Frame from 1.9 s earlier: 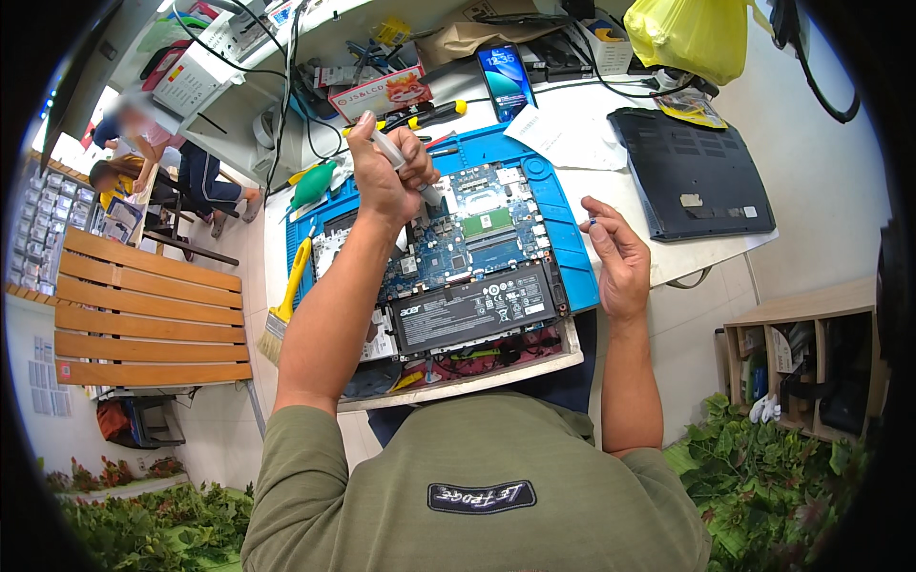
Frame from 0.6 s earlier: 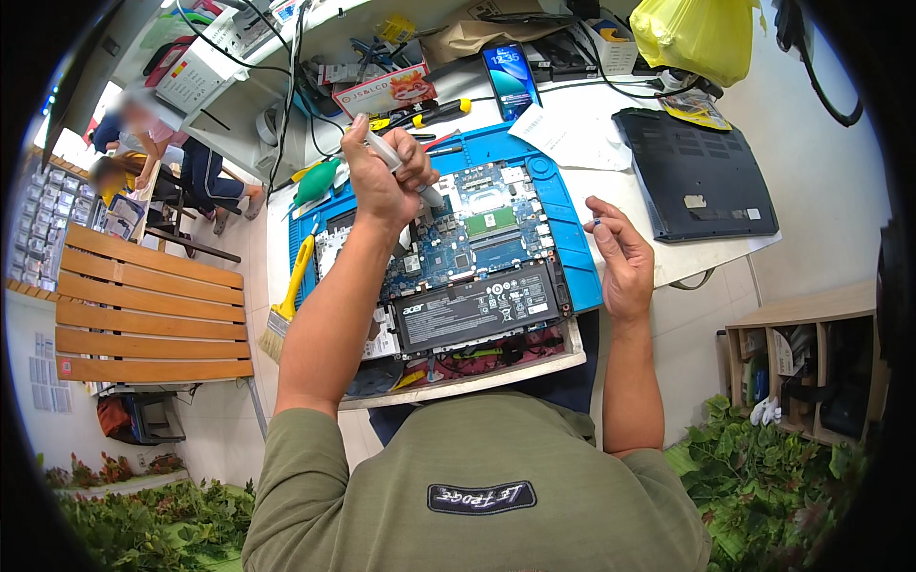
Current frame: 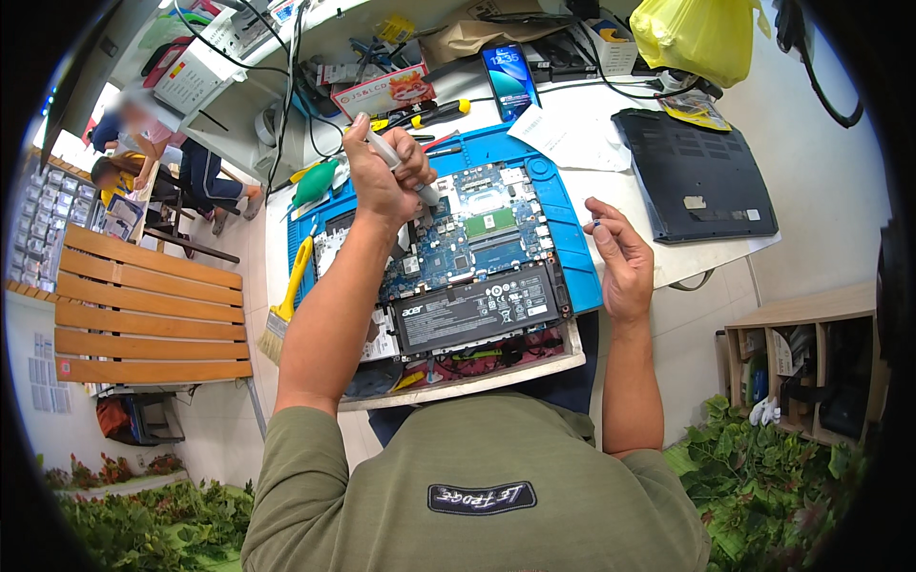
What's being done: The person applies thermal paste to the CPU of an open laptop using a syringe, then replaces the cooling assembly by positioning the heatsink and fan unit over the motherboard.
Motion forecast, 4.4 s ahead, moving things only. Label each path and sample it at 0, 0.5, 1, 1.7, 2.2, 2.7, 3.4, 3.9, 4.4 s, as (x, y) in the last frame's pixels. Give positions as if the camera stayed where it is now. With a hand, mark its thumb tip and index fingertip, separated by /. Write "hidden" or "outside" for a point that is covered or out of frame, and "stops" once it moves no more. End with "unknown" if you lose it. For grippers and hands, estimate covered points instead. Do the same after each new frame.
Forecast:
gray thermal paste syringe: (402, 167) (377, 150) (450, 150) (453, 157) (446, 158) (455, 155) (422, 137) (350, 85) (378, 231)
left hand: (356, 114)/(398, 155) (312, 112)/(368, 137) (400, 96)/(448, 139) (410, 100)/(450, 145) (402, 102)/(443, 148) (410, 99)/(451, 143) (342, 94)/(405, 117) (244, 76)/(299, 75) (307, 191)/(367, 222)

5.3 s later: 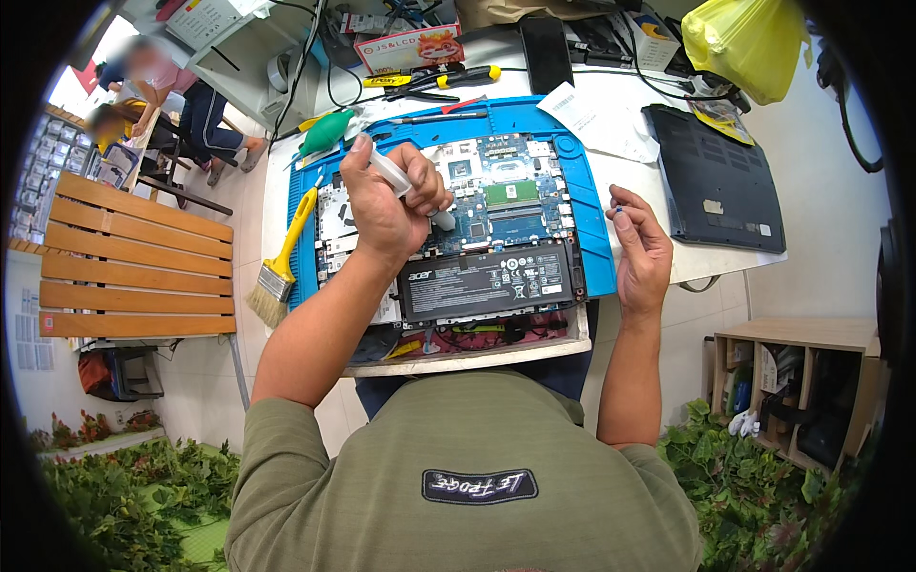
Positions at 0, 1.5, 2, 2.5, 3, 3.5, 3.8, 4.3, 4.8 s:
gray thermal paste syringe: (412, 192) (547, 304) (549, 309) (552, 312) (545, 317) (545, 317) (545, 319) (539, 313) (538, 332)
small blue syringe cap: (617, 209) (569, 325) (537, 290) (506, 259) (479, 232) (487, 256) (489, 260) (480, 287) (470, 334)
left hand: (351, 134)/(407, 182) (498, 363)/(499, 297) (507, 360)/(534, 348) (513, 343)/(537, 328) (457, 234)/(468, 221) (470, 247)/(479, 241) (472, 254)/(481, 246) (475, 289)/(474, 293) (459, 339)/(457, 343)
right hand: (621, 217)/(611, 209) (565, 340)/(553, 329) (531, 347)/(530, 330) (534, 345)/(532, 325) (531, 328)/(542, 293) (531, 326)/(538, 287) (531, 327)/(538, 289) (538, 327)/(531, 289) (548, 354)/(518, 321)

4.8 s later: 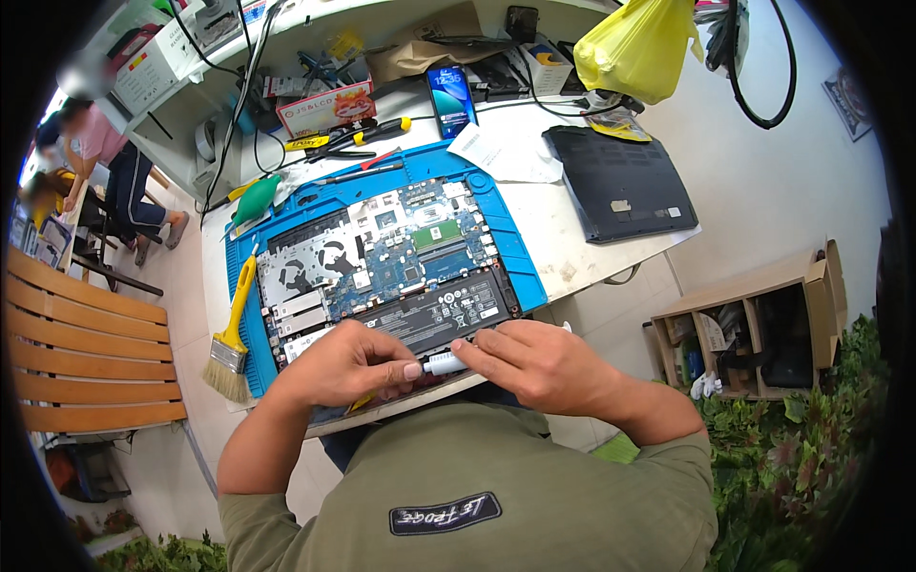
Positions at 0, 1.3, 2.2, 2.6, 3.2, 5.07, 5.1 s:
gray thermal paste syringe: (487, 352) (550, 239) hidden hidden hidden hidden hidden
small blue syringe cap: (425, 368) (514, 215) hidden hidden hidden hidden hidden
heatsink and dual-fan assembly: hidden (472, 34) (444, 42) (438, 37) (467, 29) (392, 178) (394, 171)
left hand: (416, 374)/(415, 379) (379, 346)/(374, 293) (298, 377)/(282, 351) (312, 374)/(301, 351) (327, 366)/(316, 342) (305, 256)/(310, 244) (307, 255)/(312, 242)
right hand: (500, 369)/(467, 346) (544, 246)/(546, 230) (490, 40)/(480, 45) (494, 34)/(486, 39) (520, 51)/(513, 53) (509, 147)/(505, 129) (512, 144)/(508, 125)

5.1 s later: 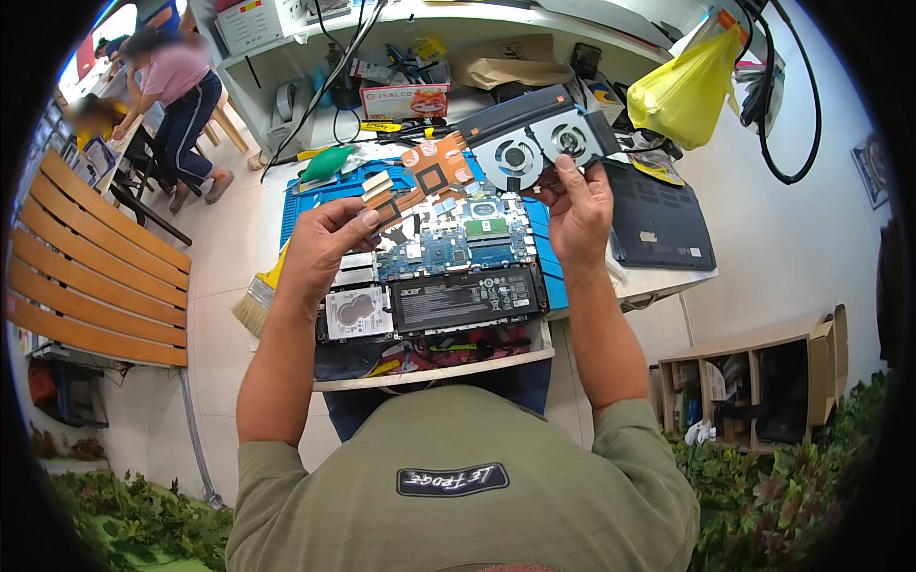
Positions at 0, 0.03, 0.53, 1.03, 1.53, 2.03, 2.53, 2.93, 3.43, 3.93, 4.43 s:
heatsink and dual-fan assembly: (487, 152) (489, 147) (517, 118) (472, 116) (385, 147) (410, 211) (407, 210) (405, 205) (414, 221) (420, 201) (423, 186)
left hand: (373, 214)/(376, 208) (375, 213)/(379, 207) (354, 186)/(359, 168) (361, 110)/(343, 59) (296, 92)/(343, 107) (313, 227)/(315, 182) (311, 231)/(309, 192) (309, 233)/(306, 193) (330, 291)/(315, 213) (338, 265)/(322, 199) (340, 251)/(324, 183)
right hand: (566, 159)/(564, 145) (569, 157)/(567, 142) (586, 107)/(580, 95) (485, 73)/(470, 44) (399, 179)/(402, 159) (457, 206)/(466, 177) (504, 215)/(498, 180) (498, 216)/(492, 179) (500, 238)/(493, 204) (509, 215)/(498, 188) (512, 195)/(502, 165)

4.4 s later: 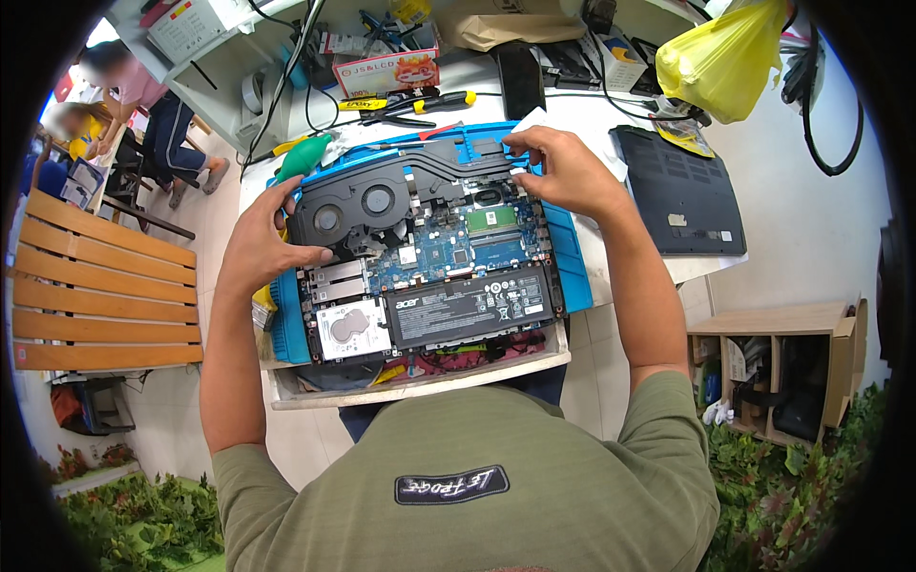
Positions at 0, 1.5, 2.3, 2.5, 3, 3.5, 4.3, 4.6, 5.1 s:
heatsink and dual-fan assembly: (404, 192) (403, 208) (403, 209) (403, 208) (406, 212) (404, 212) (443, 168) (444, 156) (440, 188)
left hand: (326, 261)/(301, 183) (323, 268)/(304, 195) (322, 271)/(305, 195) (324, 272)/(306, 197) (325, 282)/(307, 205) (327, 281)/(309, 203) (349, 248)/(328, 172) (341, 242)/(323, 157) (309, 188)/(323, 195)
right hand: (520, 178)/(506, 141) (515, 200)/(503, 167) (516, 201)/(502, 166) (517, 203)/(502, 166) (519, 207)/(503, 174) (519, 209)/(504, 175) (564, 167)/(560, 135) (583, 146)/(578, 117) (565, 150)/(562, 165)

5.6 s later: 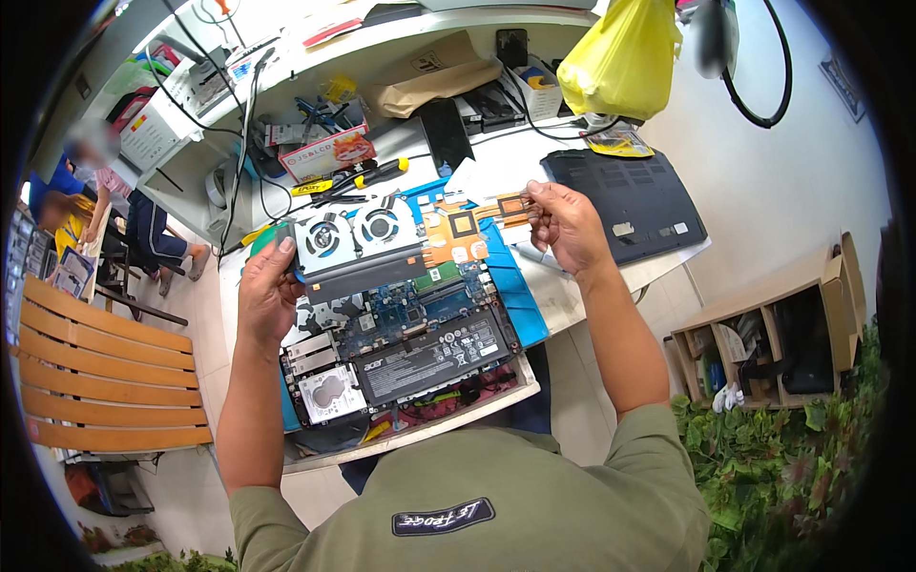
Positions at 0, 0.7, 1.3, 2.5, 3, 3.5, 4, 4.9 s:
heatsink and dual-fan assembly: (405, 240) (397, 88) (421, 68) (423, 94) stops
open Acer laptop: (394, 330) (394, 330) (394, 330) (394, 330) (394, 330) (395, 321) (400, 324) (420, 323)
left hand: (280, 239)/(301, 234) (302, 125)/(314, 122) (351, 76)/(358, 69) (247, 349)/(252, 318) (283, 381)/(280, 361) (262, 372)/(270, 358) (267, 371)/(274, 355) (281, 363)/(290, 346)
right hand: (536, 183)/(526, 197) (530, 294)/(535, 284) (532, 293)/(539, 283) (544, 283)/(544, 280) (511, 309)/(515, 288) (510, 287)/(510, 283) (512, 278)/(505, 285) (537, 281)/(528, 285)

